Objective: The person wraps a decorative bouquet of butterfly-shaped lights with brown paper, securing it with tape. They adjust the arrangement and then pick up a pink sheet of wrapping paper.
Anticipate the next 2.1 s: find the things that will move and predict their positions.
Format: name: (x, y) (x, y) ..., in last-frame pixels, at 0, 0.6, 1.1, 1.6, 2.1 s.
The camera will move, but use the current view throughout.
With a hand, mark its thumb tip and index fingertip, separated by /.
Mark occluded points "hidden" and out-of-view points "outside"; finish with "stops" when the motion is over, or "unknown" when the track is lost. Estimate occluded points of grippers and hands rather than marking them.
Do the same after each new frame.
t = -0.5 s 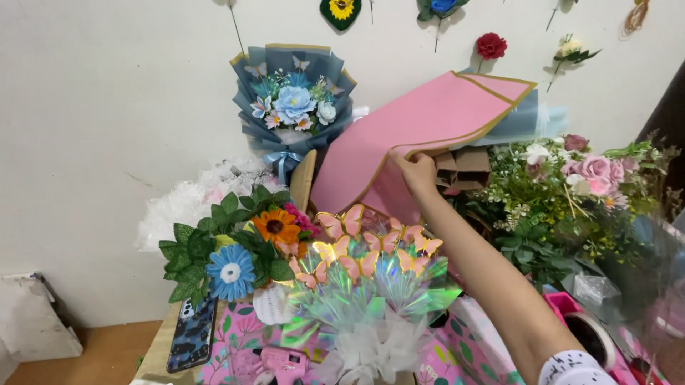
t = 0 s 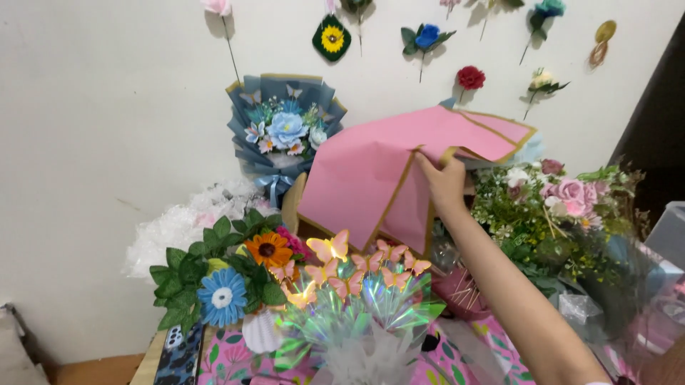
pink wrapping paper with gold border: (401, 166) (569, 307) (536, 334) (527, 321) (545, 338)
butterfly light bouquet with cardboard base: hidden (345, 325) (356, 265) (350, 256) (360, 262)
right hand: (415, 157)/(424, 154) (607, 298)/(611, 305) outside (574, 356)/(571, 350) (609, 327)/(625, 276)

